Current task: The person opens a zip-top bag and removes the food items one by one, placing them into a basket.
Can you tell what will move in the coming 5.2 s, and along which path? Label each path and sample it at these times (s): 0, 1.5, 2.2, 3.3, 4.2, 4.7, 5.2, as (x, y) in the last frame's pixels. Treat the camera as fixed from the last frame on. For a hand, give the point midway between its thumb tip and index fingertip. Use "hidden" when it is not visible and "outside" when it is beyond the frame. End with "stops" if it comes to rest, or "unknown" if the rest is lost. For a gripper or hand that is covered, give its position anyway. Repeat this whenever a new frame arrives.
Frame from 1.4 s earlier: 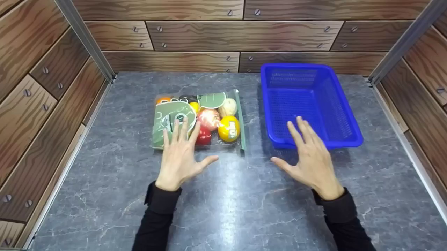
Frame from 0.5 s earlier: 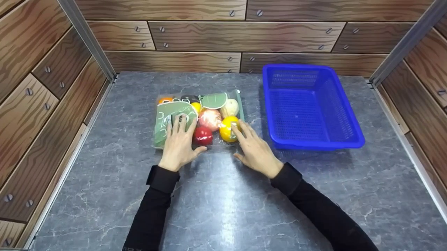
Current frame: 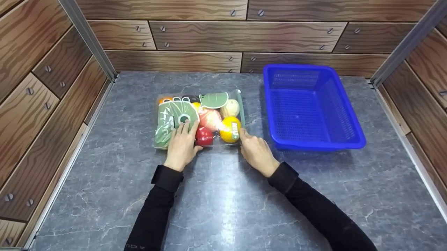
clear zip-top bag with green print: (200, 120) (205, 135) (207, 141) (217, 133) (214, 130) (214, 131) (213, 134)
pale white round vegetable: (230, 108) (238, 130) (245, 132) (240, 120) (235, 131) (230, 130) (229, 134)
yellow-orange citrus fruit: (230, 130) (227, 149) (231, 146) (213, 132) (202, 125) (191, 133) (172, 139)
red-yellow apple: (211, 120) (212, 139) (214, 143) (213, 147) (211, 146) (208, 142) (212, 149)
dark purple eggplant: (195, 100) (206, 116) (210, 122) hidden hidden hidden hidden
left hand: (207, 138) (220, 156) unknown
right hand: (248, 141) (241, 166) (243, 160) (272, 121) (270, 117) (265, 114) (259, 117)

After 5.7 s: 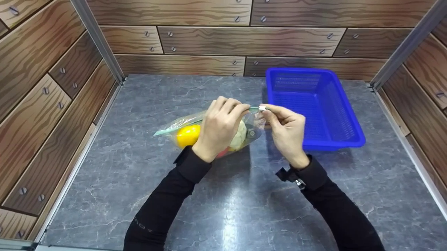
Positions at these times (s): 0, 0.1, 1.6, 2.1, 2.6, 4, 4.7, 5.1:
clear zip-top bag with green print: (215, 131) (216, 131) (226, 132) (233, 129) (234, 127) (234, 130) (237, 134) (238, 135)
pale white round vegetable: (240, 133) (240, 133) (240, 132) (246, 129) (249, 126) (248, 139) (250, 144) (253, 143)
yellow-orange citrus fruit: (189, 137) (190, 136) (189, 141) (212, 138) (209, 132) (211, 132) (218, 146) (222, 152)
red-yellow apple: (223, 152) (224, 152) (225, 147) (229, 140) (231, 137) (232, 139) (237, 144) (240, 147)
left hand: (254, 112) (256, 112) (247, 117) (227, 121) (208, 119) (205, 122) (232, 127) (240, 138)
right hand: (268, 113) (269, 113) (277, 110) (285, 107) (291, 105) (247, 128) (251, 138) (253, 142)

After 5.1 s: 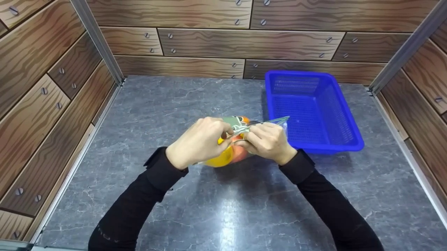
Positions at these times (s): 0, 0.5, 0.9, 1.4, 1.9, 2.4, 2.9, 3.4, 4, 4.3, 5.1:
pale white round vegetable: (251, 146) (255, 146) (257, 158) (252, 161) (248, 164) (248, 155) (273, 133) (293, 104) (292, 99) (291, 105) (299, 112)
left hand: (238, 141) (233, 127) (235, 127) (237, 129) (232, 128) stops
right hand: (251, 145) (257, 164) (263, 178) (250, 163) (250, 163) (253, 160) (276, 142) (296, 108) (291, 102) (292, 107) (301, 114)

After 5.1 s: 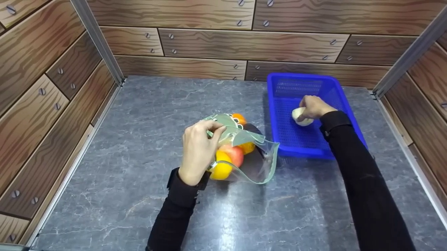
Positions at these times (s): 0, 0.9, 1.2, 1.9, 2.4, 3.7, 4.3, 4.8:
clear zip-top bag with green print: (239, 146) (239, 146) (239, 146) (239, 142) (234, 142) (230, 139) (234, 143) (234, 143)
pale white round vegetable: (302, 116) (293, 119) stops
yellow-orange citrus fruit: (221, 166) (221, 166) (221, 166) (221, 166) (218, 170) (257, 165) (307, 115) (317, 107)
right hand: (303, 118) (293, 114) (271, 143) (233, 163) (222, 171) (262, 169) (309, 122) (320, 112)

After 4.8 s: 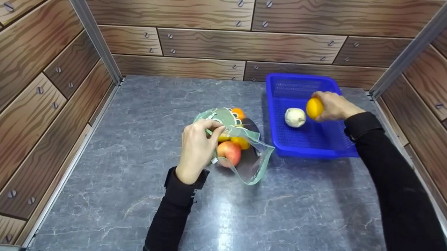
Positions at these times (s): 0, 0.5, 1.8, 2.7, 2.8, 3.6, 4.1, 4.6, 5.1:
yellow-orange citrus fruit: (316, 107) (313, 116) (309, 122) stops
red-yellow apple: (228, 154) (228, 154) (228, 154) (228, 154) (228, 154) (226, 159) (238, 160) (264, 157) (289, 122)
right hand: (318, 113) (315, 121) (282, 136) (231, 159) (227, 159) (230, 159) (240, 162) (267, 162) (291, 129)

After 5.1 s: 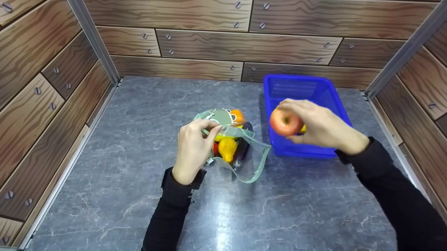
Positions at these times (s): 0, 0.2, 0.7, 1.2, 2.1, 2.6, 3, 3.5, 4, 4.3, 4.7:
red-yellow apple: (286, 121) (288, 117) (287, 129) (288, 133) (295, 136) stops
dark purple eggplant: (242, 146) (242, 146) (242, 146) (242, 146) (242, 146) (242, 146) (244, 135) (243, 135) (239, 139) (235, 148) (245, 140)
right hand: (288, 128) (291, 123) (290, 133) (291, 135) (273, 132) (242, 165) (241, 161) (238, 161) (233, 155) (236, 153) (255, 141)

